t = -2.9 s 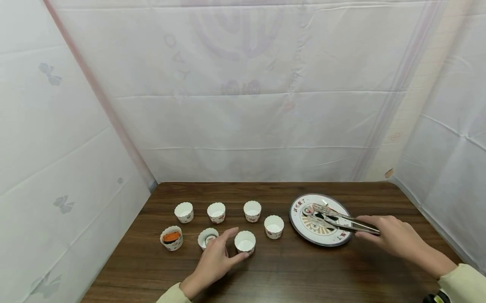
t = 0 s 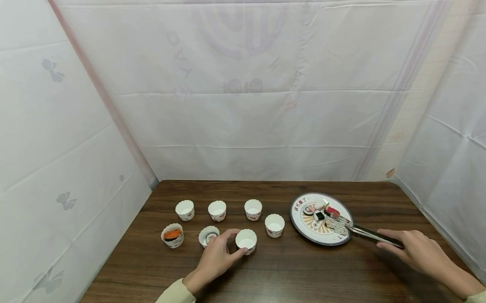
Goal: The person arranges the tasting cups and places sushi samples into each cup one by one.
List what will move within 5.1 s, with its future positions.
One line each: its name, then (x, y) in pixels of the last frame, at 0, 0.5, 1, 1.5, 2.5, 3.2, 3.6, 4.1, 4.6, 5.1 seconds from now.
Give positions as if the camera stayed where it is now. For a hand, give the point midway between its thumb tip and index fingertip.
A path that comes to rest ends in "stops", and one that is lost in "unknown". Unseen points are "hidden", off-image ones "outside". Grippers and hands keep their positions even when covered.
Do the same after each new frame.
metal serving tongs: (364, 231) (364, 228) (356, 220) (339, 215) (297, 218) (279, 226) (277, 229) (276, 232) stops
maki roll with orange centre: (331, 223) (331, 220) (325, 210) (309, 209) (269, 216) (251, 228) (249, 231) (248, 235) (247, 237) (246, 242)
right hand: (373, 239) (372, 236) (365, 227) (347, 219) (303, 220) (287, 229) (285, 231) (283, 233) stops

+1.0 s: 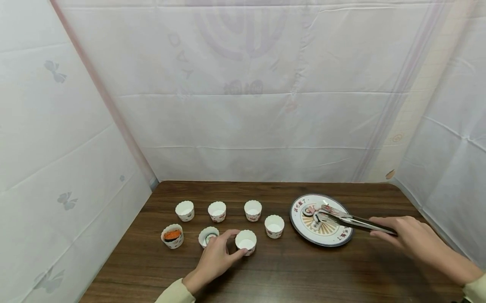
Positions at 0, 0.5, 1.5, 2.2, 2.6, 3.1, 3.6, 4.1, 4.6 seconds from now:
metal serving tongs: (355, 221) (338, 216) (296, 218) (278, 227) (276, 229) stops
maki roll with orange centre: (325, 211) (309, 210) (269, 217) (250, 229) (248, 232) (248, 236) (247, 237) (246, 243) (246, 243)
right hand: (365, 228) (347, 220) (302, 221) (287, 230) (285, 231) (283, 234) stops

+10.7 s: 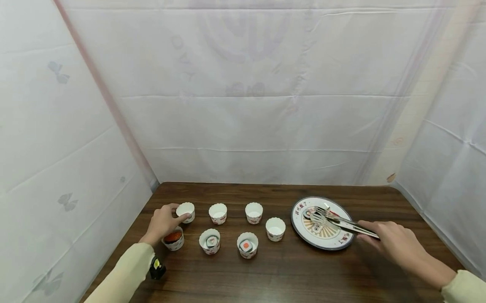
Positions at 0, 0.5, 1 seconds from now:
metal serving tongs: (346, 224) (329, 214) (293, 203)
black seaweed-wrapped maki roll: (319, 215) (301, 208) (268, 198)
right hand: (353, 231) (336, 219) (300, 208)

